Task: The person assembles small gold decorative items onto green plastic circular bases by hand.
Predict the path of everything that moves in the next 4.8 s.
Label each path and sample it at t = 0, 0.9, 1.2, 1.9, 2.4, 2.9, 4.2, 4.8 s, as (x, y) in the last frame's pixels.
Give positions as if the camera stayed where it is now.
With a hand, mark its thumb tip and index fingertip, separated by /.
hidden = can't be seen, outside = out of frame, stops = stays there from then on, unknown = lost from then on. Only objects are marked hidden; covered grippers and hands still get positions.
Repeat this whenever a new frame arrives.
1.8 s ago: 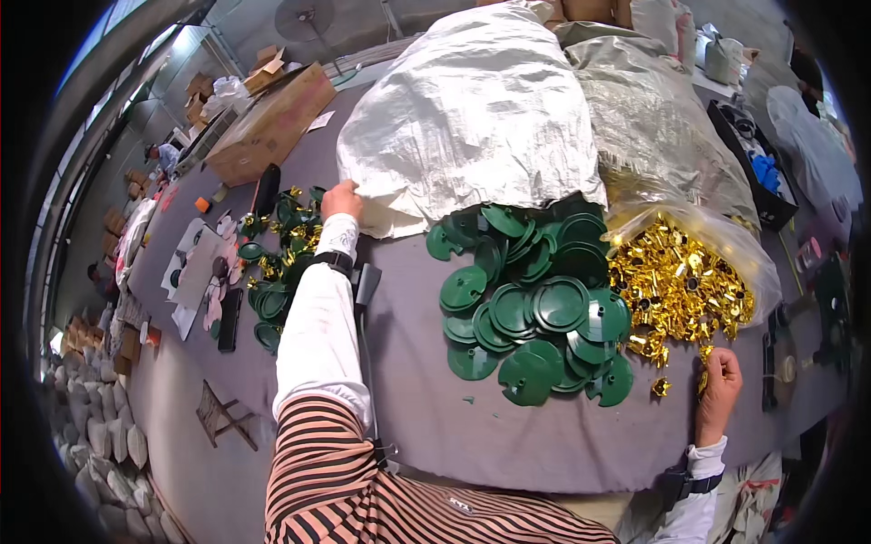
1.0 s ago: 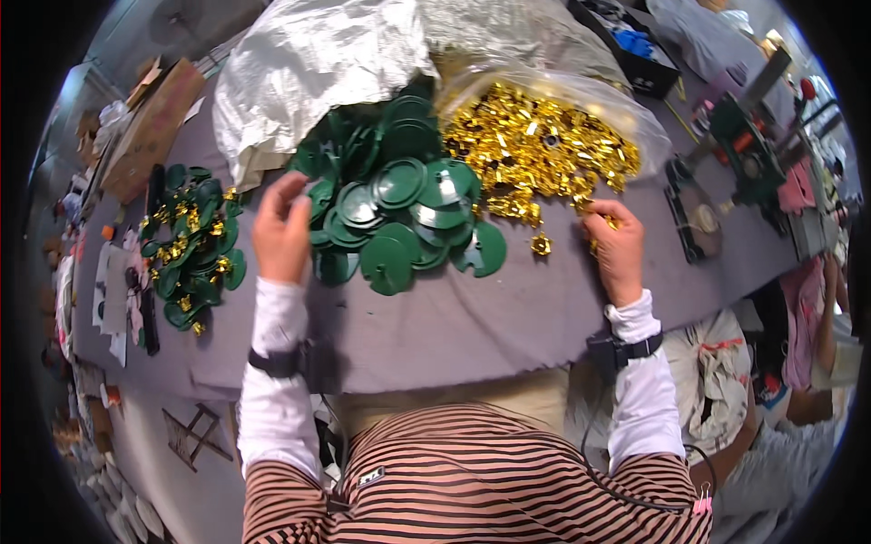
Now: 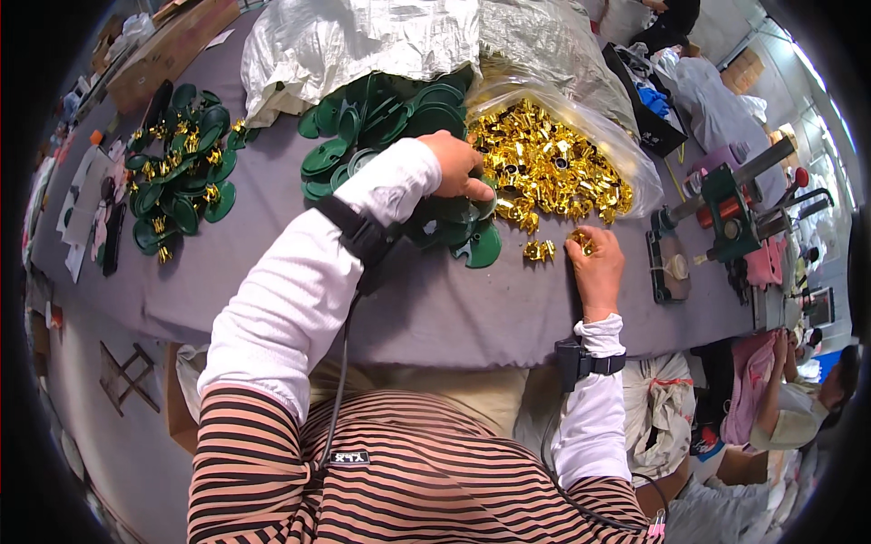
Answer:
green plastic disc: (447, 169) (412, 160) (432, 235) (444, 246) (285, 144) hidden hidden hidden
green plastic disc: (381, 235) (381, 235) (381, 235) (381, 235) (381, 235) (387, 237) (393, 263) hidden
small gold ornament: (581, 242) (503, 245) (452, 254) (460, 266) (296, 151) hidden hidden hidden
small gold ornament: hidden hidden hidden hidden hidden (514, 265) (405, 277) hidden
left hand: (486, 202)/(474, 171) (422, 164)/(408, 150) (432, 262)/(430, 229) (439, 281)/(433, 251) (277, 166)/(267, 138) (380, 235)/(368, 191) (373, 269)/(375, 253) (426, 222)/(422, 183)
right hand: (573, 242)/(582, 230) (492, 252)/(506, 234) (454, 268)/(463, 243) (459, 278)/(469, 253) (500, 247)/(498, 252) (507, 264)/(513, 242) (414, 285)/(418, 269) (542, 261)/(531, 245)

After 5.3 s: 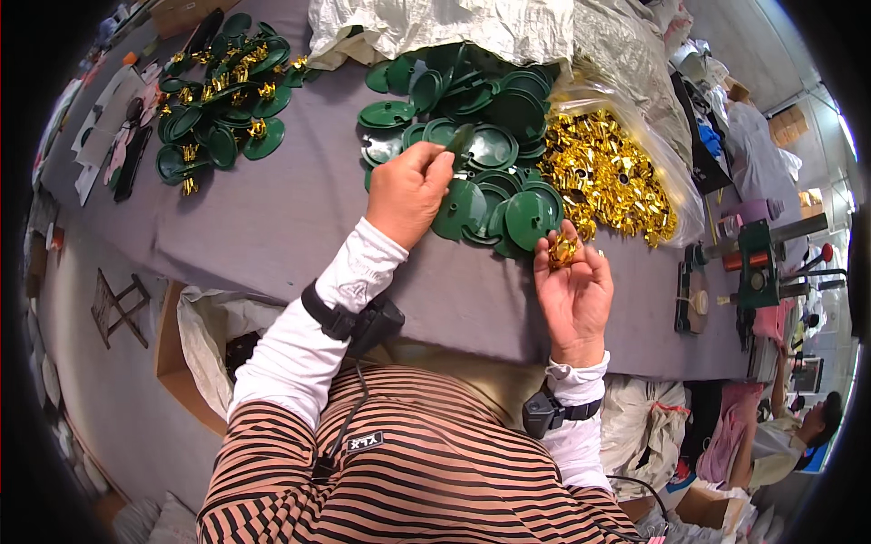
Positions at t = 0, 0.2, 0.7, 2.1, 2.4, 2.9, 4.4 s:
green plastic disc: (457, 147) (467, 181) (517, 215) (529, 237) (519, 251) hidden hidden
green plastic disc: (385, 146) (385, 146) (385, 146) (385, 146) (385, 146) (385, 146) (488, 233)
small gold ornament: (562, 249) (563, 219) (533, 238) (546, 257) (536, 260) hidden hidden
small gold ornament: hidden hidden hidden hidden hidden (543, 247) (500, 245)
left hand: (454, 165)/(447, 158) (454, 178)/(460, 186) (509, 239)/(502, 229) (510, 268)/(515, 250) (503, 278)/(509, 257) (272, 70)/(252, 57) (473, 253)/(475, 234)
right hand: (595, 236)/(572, 222) (556, 220)/(567, 205) (523, 250)/(555, 226) (539, 271)/(555, 252) (532, 269)/(545, 250) (558, 244)/(553, 214) (493, 257)/(503, 234)

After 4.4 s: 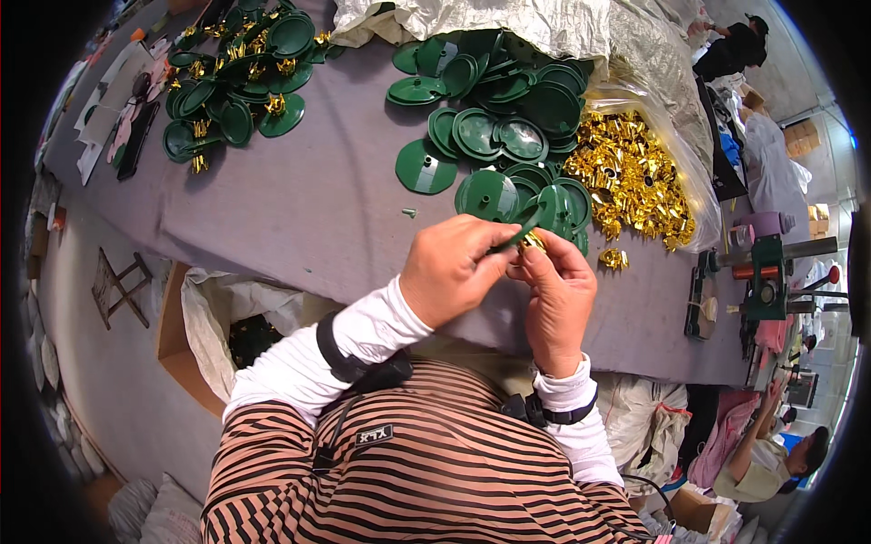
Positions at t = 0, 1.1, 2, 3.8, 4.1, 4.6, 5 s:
green plastic disc: (521, 230) (296, 102) stops
green plastic disc: (426, 166) (460, 212) (531, 252) hidden hidden hidden hidden
green plastic disc: (486, 197) (486, 197) (486, 197) (545, 272) (538, 268) (552, 271) (494, 233)
small gold ornament: (532, 242) (303, 90) stops
small gold ornament: (612, 258) (617, 260) (536, 262) hidden hidden hidden hidden
small gold ornament: hidden hidden hidden (554, 289) (546, 292) (556, 290) (511, 249)
left hand: (506, 249)/(511, 230) (471, 220)/(457, 186) (515, 274)/(531, 241) (533, 287)/(538, 268) (525, 294)/(529, 276) (528, 296)/(541, 272) (474, 236)/(480, 211)
right hand: (525, 255)/(535, 232) (609, 265)/(623, 258) (535, 268)/(545, 251) (555, 295)/(564, 282) (551, 296)/(560, 285) (562, 289)/(560, 275) (534, 281)/(533, 263)

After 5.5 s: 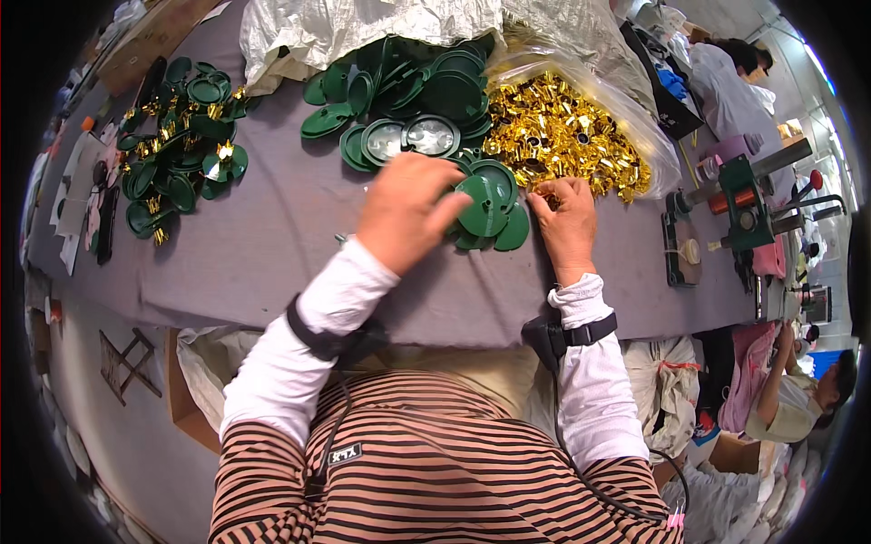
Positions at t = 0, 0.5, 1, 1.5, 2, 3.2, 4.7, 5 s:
green plastic disc: (328, 184) (249, 146) (249, 146) (249, 146) (249, 146) hidden hidden hidden
green plastic disc: (478, 204) (468, 219) (460, 223) (482, 209) (470, 212) (250, 142) stops
green plastic disc: hidden hidden hidden hidden hidden (372, 159) (426, 187) (453, 186)
small gold ornament: (341, 184) (252, 136) (252, 136) (252, 136) (252, 136) hidden hidden hidden
small gold ornament: (550, 199) (535, 196) (534, 190) (502, 223) (474, 231) (255, 132) stops
small gold ornament: hidden hidden hidden hidden hidden (556, 214) (527, 202) (499, 225)
left hand: (454, 198)/(449, 169) (473, 239)/(464, 199) (461, 234)/(456, 214) (478, 229)/(477, 215) (445, 233)/(450, 207) (385, 157)/(370, 141) (417, 172)/(410, 161) (444, 189)/(447, 183)
right hand: (538, 196)/(549, 192) (539, 206)/(545, 202) (534, 198)/(540, 183) (508, 231)/(512, 214) (505, 229)/(511, 213) (554, 221)/(561, 203) (516, 215)/(534, 192) (491, 234)/(507, 209)

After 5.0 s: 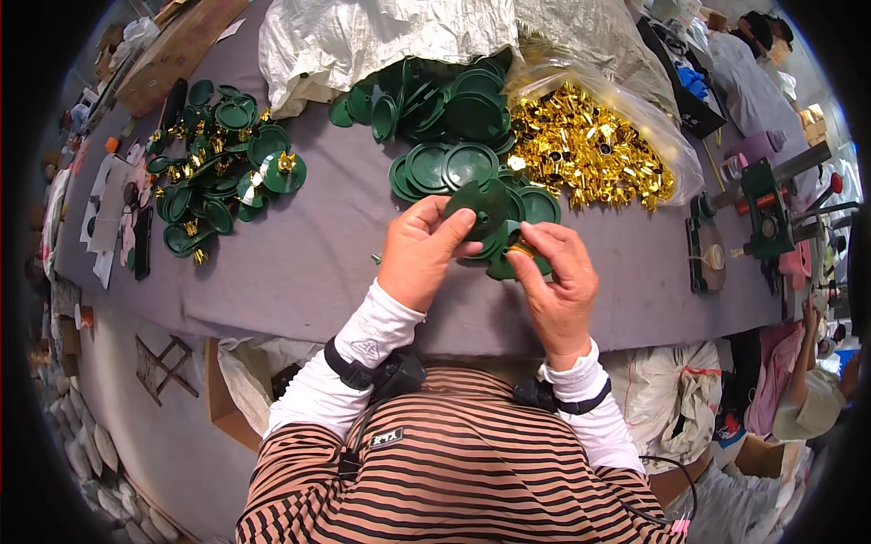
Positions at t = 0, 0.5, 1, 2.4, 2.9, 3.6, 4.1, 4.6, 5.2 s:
green plastic disc: (478, 209) (498, 236) hidden hidden hidden hidden hidden hidden hidden
green plastic disc: hidden hidden hidden (532, 205) (510, 211) hidden hidden hidden hidden
green plastic disc: hidden hidden hidden (379, 160) (379, 160) (392, 158) (505, 183) (548, 229) (406, 148)
small gold ornament: hidden hidden hidden (554, 214) (523, 218) hidden hidden hidden hidden
small gold ornament: hidden hidden hidden hidden hidden (595, 239) (597, 238) (563, 249) (424, 150)
left hand: (469, 213)/(472, 206) (486, 251)/(497, 223) (288, 105)/(290, 91) (534, 226)/(533, 208) (500, 231)/(500, 204) (394, 164)/(383, 140) (499, 180)/(501, 168) (545, 247)/(545, 233) (391, 158)/(384, 138)
right hand: (514, 255)/(528, 231) (511, 240)/(511, 226) (575, 196)/(583, 168) (549, 230)/(561, 212) (527, 232)/(538, 212) (600, 245)/(602, 230) (604, 238)/(607, 221) (573, 251)/(577, 240) (577, 236)/(569, 222)

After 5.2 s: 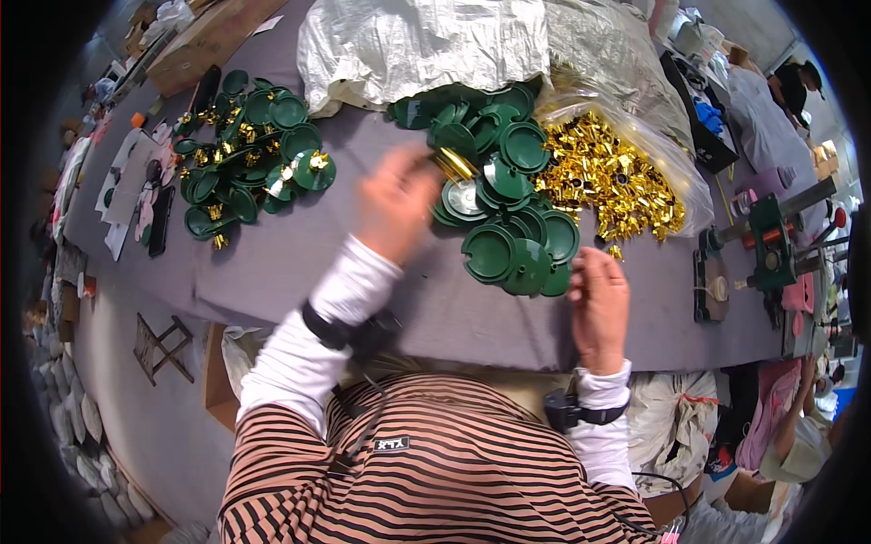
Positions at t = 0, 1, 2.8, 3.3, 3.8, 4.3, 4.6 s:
green plastic disc: hidden hidden (549, 228) (555, 249) (346, 101) (313, 171) (313, 171)
green plastic disc: hidden (467, 196) (467, 196) (467, 196) (467, 196) (496, 192) (512, 190)
small gold ornament: hidden hidden (573, 251) (564, 261) (363, 119) (318, 161) (318, 161)
left hand: (424, 168)/(418, 148) (537, 244)/(537, 237) (541, 233)/(539, 225) (543, 270)/(545, 252) (349, 129)/(341, 109) (505, 181)/(479, 154) (507, 202)/(501, 188)
right hand: (591, 259)/(585, 245) (551, 265)/(562, 259) (577, 261)/(587, 242) (563, 270)/(571, 252) (608, 239)/(610, 219) (605, 239)/(613, 224) (597, 239)/(609, 225)

